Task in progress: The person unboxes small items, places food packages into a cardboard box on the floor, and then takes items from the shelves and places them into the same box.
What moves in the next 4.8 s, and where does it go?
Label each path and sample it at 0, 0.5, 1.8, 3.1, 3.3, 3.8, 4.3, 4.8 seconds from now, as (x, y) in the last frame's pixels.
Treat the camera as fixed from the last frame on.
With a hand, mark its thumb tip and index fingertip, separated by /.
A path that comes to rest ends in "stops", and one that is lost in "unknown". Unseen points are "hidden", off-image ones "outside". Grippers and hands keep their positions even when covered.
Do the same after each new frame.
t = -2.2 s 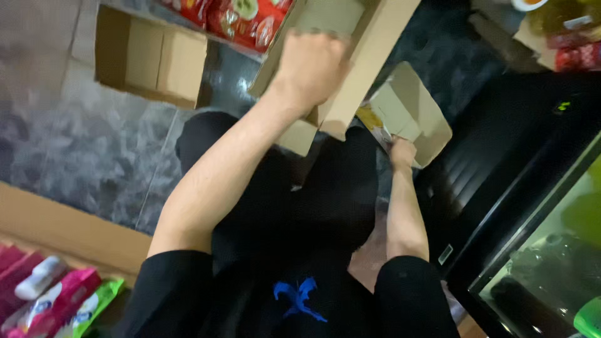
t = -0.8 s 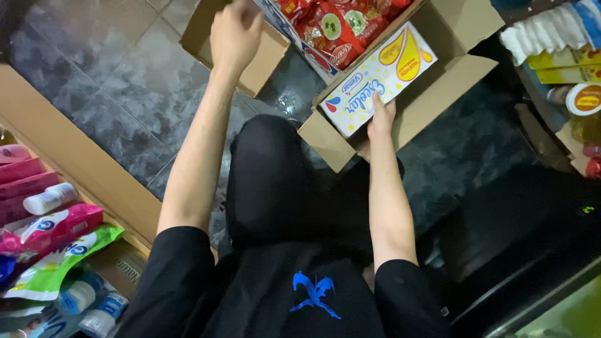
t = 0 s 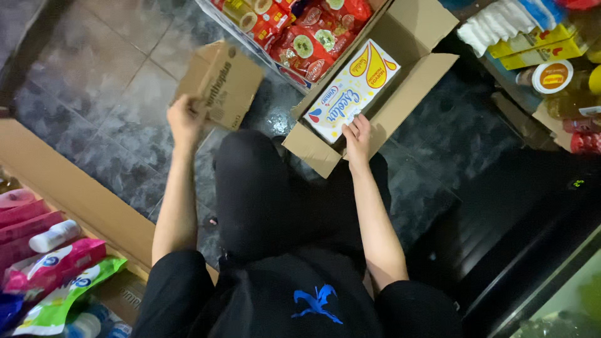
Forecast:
large brown cardboard box with flaps: (371, 84) (371, 84) (359, 102) (442, 155) (456, 170) (451, 193) (463, 165) (463, 165)
white Escolar carton: (352, 91) (420, 219) stops
brown Menthoplus box: (221, 84) (222, 77) (493, 184) stops
left hand: (207, 111)/(200, 100) (199, 149)/(191, 129) (303, 95)/(296, 96) (410, 132)/(414, 129) (415, 154)/(421, 150) (430, 170)/(427, 164) (413, 137)/(415, 126) (358, 148)/(352, 132)
right hand: (341, 124)/(361, 114) (384, 108)/(368, 91) (376, 123)/(406, 130) (444, 191)/(457, 192) (462, 208)/(481, 211) (474, 246)/(472, 249) (456, 216)/(475, 211) (351, 107)/(352, 99)

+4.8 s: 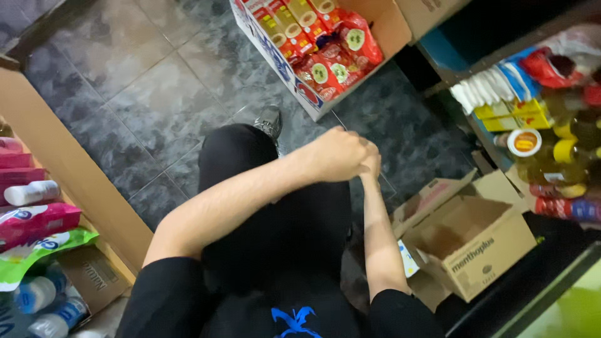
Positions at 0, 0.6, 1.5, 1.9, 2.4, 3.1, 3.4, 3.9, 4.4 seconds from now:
red Favorita pasta packet: (270, 28) (270, 28) (270, 28) (259, 40) (284, 39) (406, 87) (429, 55) (426, 51) (429, 49)
left hand: (367, 171)/(364, 156) (396, 117)/(398, 115) (376, 69)/(374, 77) (378, 73)/(378, 78) (391, 55)/(392, 58) (367, 88)/(366, 84) (361, 89)/(360, 86) (339, 106)/(339, 108) (321, 137)/(316, 139)
right hand: (357, 141)/(359, 134) (286, 79)/(284, 72) (286, 59)/(294, 65) (282, 68)/(287, 61) (295, 54)/(301, 54) (388, 110)/(395, 114) (414, 70)/(415, 75) (415, 57)/(418, 63) (414, 56)/(427, 66)

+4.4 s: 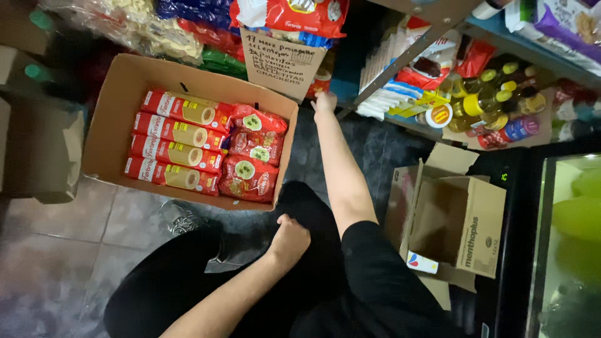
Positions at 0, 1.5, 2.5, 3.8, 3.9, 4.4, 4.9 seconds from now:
red Favorita pasta packet: (180, 131) (189, 124) (179, 124) (314, 160) (326, 150) (347, 86) (347, 73)
left hand: (300, 234)/(297, 237) (292, 247)/(285, 231) (293, 253)/(287, 236) (310, 238)/(306, 233) stops
right hand: (315, 90)/(329, 88) (219, 128)/(235, 127) (201, 131)/(218, 130) (320, 196)/(325, 185) (328, 186)/(332, 176) (343, 108)/(346, 104) (345, 81)/(345, 80)

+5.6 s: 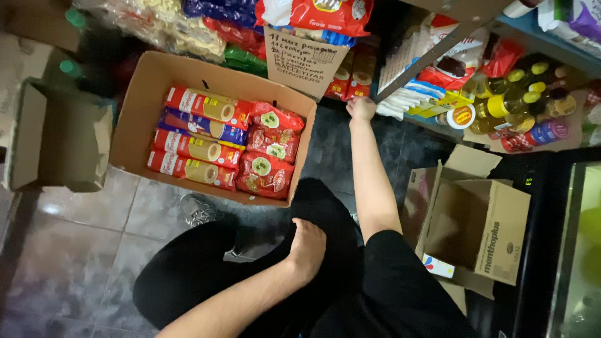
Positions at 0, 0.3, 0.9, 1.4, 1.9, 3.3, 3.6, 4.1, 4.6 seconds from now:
red Favorita pasta packet: (209, 106) (209, 106) (209, 106) (206, 101) (210, 104) (356, 128) (359, 79) (384, 50) hidden
left hand: (317, 246)/(315, 230) (316, 248)/(317, 231) (316, 251)/(314, 239) (308, 245)/(305, 232) (310, 246)/(305, 231) (310, 240)/(313, 229) (309, 237)/(311, 225) (314, 235)/(314, 217) (311, 234)/(310, 216)
right hand: (363, 97)/(356, 97) (346, 95)/(360, 87) (260, 135)/(262, 133) (226, 113)/(220, 107) (224, 125)/(229, 119) (352, 157)/(360, 160) (356, 93)/(362, 96) (383, 66)/(379, 62) (382, 69)/(381, 64)

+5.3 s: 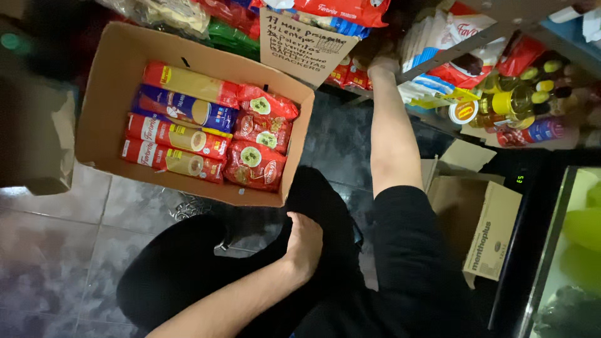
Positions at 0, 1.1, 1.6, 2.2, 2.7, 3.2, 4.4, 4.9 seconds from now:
red Favorita pasta packet: (178, 137) (178, 137) (174, 135) (179, 142) (256, 146) (356, 123) (349, 61) (352, 66)
left hand: (312, 238)/(306, 222) (311, 256)/(307, 243) (309, 253)/(310, 237) (310, 249)/(309, 234) (315, 238)/(308, 230) (304, 242)/(306, 229) (307, 237)/(304, 225) (311, 244)/(307, 232)
right hand: (378, 71)/(387, 43) (291, 126)/(300, 132) (206, 150)/(211, 131) (203, 155)/(211, 146) (282, 169)/(284, 160) (352, 150)/(356, 142) (344, 56)/(360, 48) (327, 96)/(325, 104)

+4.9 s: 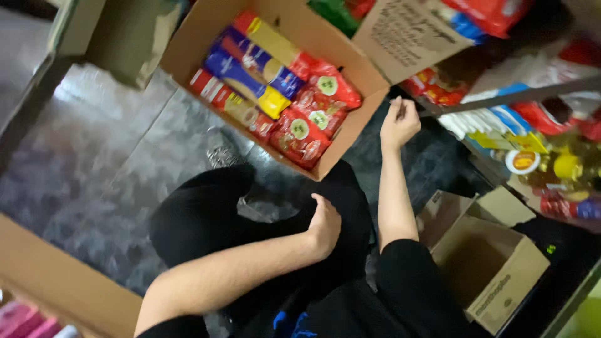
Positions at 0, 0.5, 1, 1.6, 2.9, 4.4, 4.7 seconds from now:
red Favorita pasta packet: (233, 105) (233, 105) (236, 104) (320, 132) (450, 78) (442, 90) (442, 90)
left hand: (329, 228)/(327, 217) (323, 238)/(323, 226) (314, 237)/(325, 218) (324, 228)/(322, 216) (315, 241)/(320, 223) (327, 239)/(325, 225) (315, 238)/(323, 226)
right hand: (399, 96)/(393, 103) (267, 124)/(272, 110) (263, 123)/(263, 123) (325, 163)/(328, 155) (436, 100)/(438, 103) (334, 107)/(339, 105) (274, 114)/(278, 102)

